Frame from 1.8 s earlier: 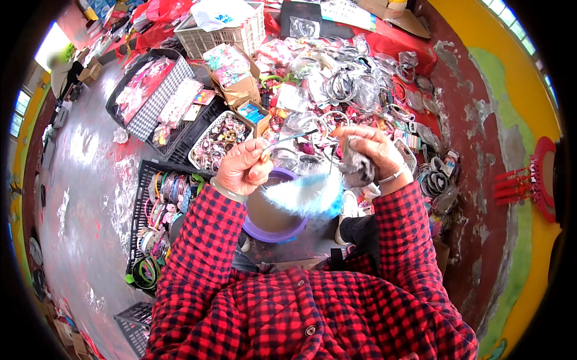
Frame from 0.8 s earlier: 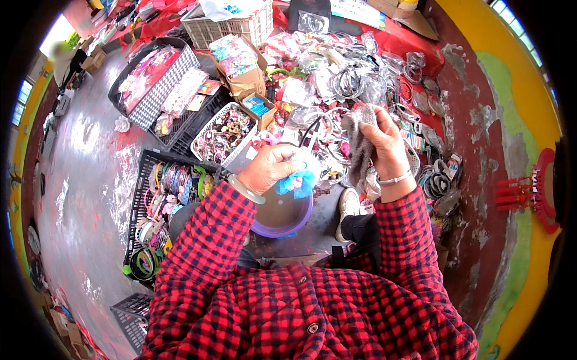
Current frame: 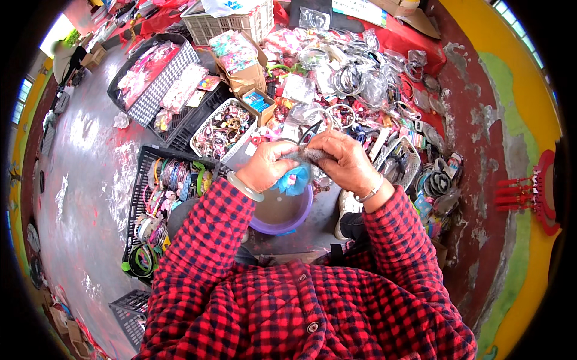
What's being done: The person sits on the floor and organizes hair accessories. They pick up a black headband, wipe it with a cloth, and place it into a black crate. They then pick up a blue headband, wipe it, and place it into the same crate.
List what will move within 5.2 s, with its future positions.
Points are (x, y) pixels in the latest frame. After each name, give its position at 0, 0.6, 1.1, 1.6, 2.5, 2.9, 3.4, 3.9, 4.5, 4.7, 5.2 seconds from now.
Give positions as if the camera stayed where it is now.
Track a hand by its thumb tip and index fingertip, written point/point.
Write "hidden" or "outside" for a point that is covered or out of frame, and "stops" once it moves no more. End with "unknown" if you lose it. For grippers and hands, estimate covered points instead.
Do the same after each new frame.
blue and white feathered headband: (294, 178) (296, 175) (296, 176) (296, 176) (294, 172) (296, 166) (296, 177) (297, 177) (271, 163) (279, 158) (294, 162)
gray-brown wiping cloth: (313, 157) (318, 145) (317, 145) (320, 145) (372, 131) (363, 142) (312, 153) (313, 154) (364, 142) (362, 138) (319, 161)
left hand: (296, 162)/(303, 158) (300, 165)/(306, 160) (300, 167)/(305, 161) (297, 166)/(307, 159) (294, 161)/(302, 158) (294, 156)/(302, 152) (301, 163)/(308, 159) (299, 165)/(306, 160) (248, 141)/(266, 127) (269, 140)/(277, 131) (296, 157)/(302, 151)
right hand: (320, 155)/(312, 146) (321, 146)/(321, 137) (322, 147)/(320, 138) (323, 148)/(321, 137) (383, 108)/(382, 102) (371, 115)/(371, 105) (318, 154)/(316, 140) (324, 149)/(319, 135) (379, 110)/(374, 102) (378, 113)/(371, 101) (322, 141)/(313, 129)

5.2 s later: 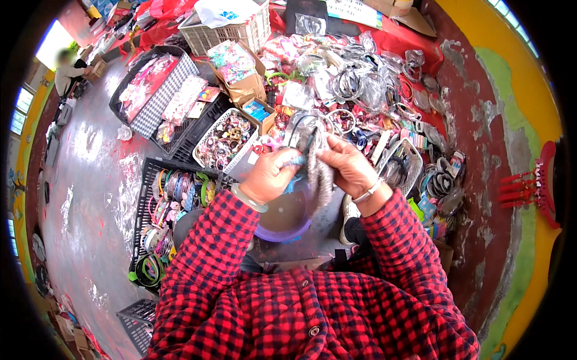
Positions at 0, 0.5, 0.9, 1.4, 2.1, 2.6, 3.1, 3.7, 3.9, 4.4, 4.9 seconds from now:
blue and white feathered headband: (294, 171) (298, 186) (285, 172) (259, 170) (302, 151) (287, 144) (301, 139) (301, 138) (310, 147) (295, 154) (290, 172)
gray-brown wiping cloth: (318, 169) (320, 177) (358, 154) (322, 182) (319, 173) (321, 175) (323, 173) (336, 163) (340, 163) (357, 166) (327, 168)
left hand: (296, 167)/(301, 160) (301, 176)/(305, 175) (280, 162)/(288, 158) (236, 137)/(253, 138) (310, 177)/(305, 160) (295, 175)/(295, 169) (302, 177)/(306, 167) (308, 181)/(305, 178) (299, 163)/(297, 169) (249, 127)/(256, 132) (248, 128)/(259, 133)
right hand: (320, 149)/(311, 138) (315, 154)/(311, 145) (354, 132)/(349, 124) (327, 165)/(307, 151) (319, 151)/(312, 142) (320, 150)/(311, 143) (327, 142)/(319, 140) (342, 132)/(334, 130) (342, 131)/(336, 130) (349, 140)/(344, 133) (324, 169)/(312, 162)

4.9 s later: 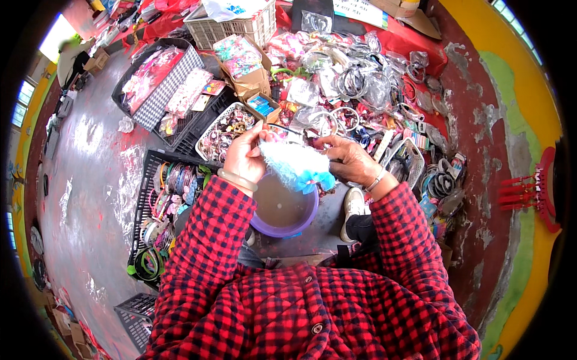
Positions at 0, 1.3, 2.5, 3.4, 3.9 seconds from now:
blue and white feathered headband: (297, 166) (280, 120) (332, 164) (323, 173) (325, 177)
gray-brown wiping cloth: (334, 164) (329, 186) (365, 167) (355, 176) (353, 173)
left hand: (256, 121)/(267, 126) (284, 128)/(289, 128) (297, 174)/(308, 169) (315, 167)/(321, 167) (313, 176)/(330, 172)
right hand: (330, 164)/(319, 157) (315, 158)/(308, 163) (364, 130)/(351, 133) (343, 140)/(335, 141) (343, 137)/(334, 138)

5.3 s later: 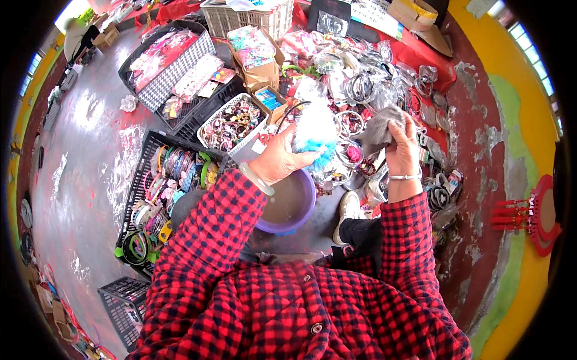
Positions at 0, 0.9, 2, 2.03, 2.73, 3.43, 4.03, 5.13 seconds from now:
blue and white feathered headband: (315, 135) (316, 149) (322, 149) (320, 153) (317, 147) (308, 137) (296, 127) (316, 131)
gray-brown wiping cloth: (380, 129) (318, 164) (359, 140) (345, 146) (343, 145) (354, 142) (361, 145) (324, 146)
left hand: (319, 154)/(322, 124) (327, 177)/(332, 165) (317, 163)/(322, 142) (317, 164)/(323, 143) (299, 147)/(312, 134) (291, 135)/(303, 124) (292, 126)/(297, 115) (315, 154)/(318, 144)
right hand: (393, 123)/(397, 111) (340, 155)/(331, 145) (362, 136)/(365, 122) (350, 143)/(352, 128) (352, 130)/(354, 118) (363, 127)/(369, 114) (362, 126)/(364, 115) (339, 147)/(334, 137)

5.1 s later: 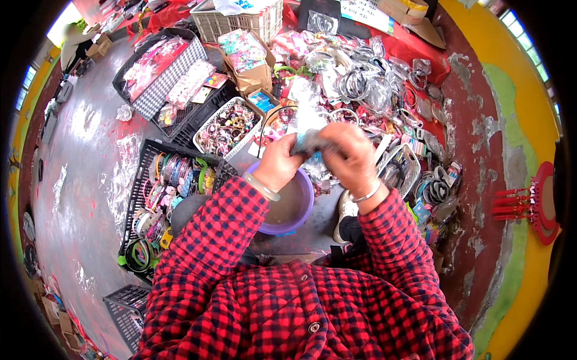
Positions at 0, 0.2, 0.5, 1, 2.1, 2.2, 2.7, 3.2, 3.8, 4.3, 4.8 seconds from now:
blue and white feathered headband: (307, 130) (309, 127) (314, 138) (320, 148) (320, 158) (324, 158) (286, 122) (298, 123) (286, 120) (273, 113) (290, 132)
gray-brown wiping cloth: (316, 145) (313, 163) (331, 138) (336, 139) (335, 143) (346, 144) (348, 153) (306, 150) (301, 180) (351, 158) (353, 154)
left hand: (308, 153)/(310, 143) (310, 159)/(309, 155) (312, 164)/(307, 157) (308, 168)/(311, 161) (312, 173)/(320, 163) (314, 173)/(323, 161) (272, 123)/(280, 115) (289, 132)/(295, 125) (271, 127)/(278, 118) (254, 124)/(267, 114) (256, 135)/(277, 122)
right hand: (330, 146)/(325, 135) (322, 149)/(314, 143) (339, 139)/(332, 130) (342, 138)/(337, 127) (347, 137)/(343, 125) (348, 132)/(344, 121) (353, 131)/(350, 121) (314, 143)/(309, 133) (305, 168)/(295, 161) (348, 135)/(346, 127) (352, 132)/(348, 113)

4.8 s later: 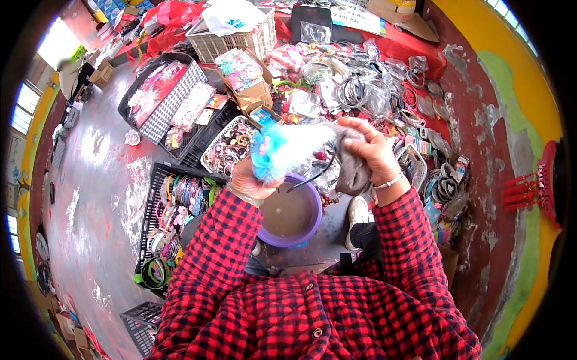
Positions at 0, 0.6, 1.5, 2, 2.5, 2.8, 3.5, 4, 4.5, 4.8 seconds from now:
blue and white feathered headband: (287, 148) (302, 135) (274, 137) (299, 153) (304, 147) (313, 153) (304, 144) (307, 146) (286, 146) (278, 138)
gray-brown wiping cloth: (351, 164) (345, 179) (336, 185) (318, 163) (316, 179) (323, 193) (322, 165) (319, 183) (348, 171) (339, 192)
left hand: (255, 154)/(274, 140) (272, 137)/(282, 129) (279, 149)/(281, 142) (305, 170)/(314, 157) (304, 178)/(315, 160) (305, 176)/(313, 161) (298, 164)/(308, 153) (295, 161)/(303, 148) (280, 150)/(287, 137) (276, 145)/(278, 130)
right hand: (347, 142)/(342, 124) (342, 146)/(331, 146) (328, 158)/(320, 161) (320, 149)/(324, 136) (320, 169)/(309, 162) (318, 184)/(311, 182) (330, 158)/(324, 150) (324, 177)/(312, 170) (351, 163)/(341, 161) (328, 157)/(328, 167)

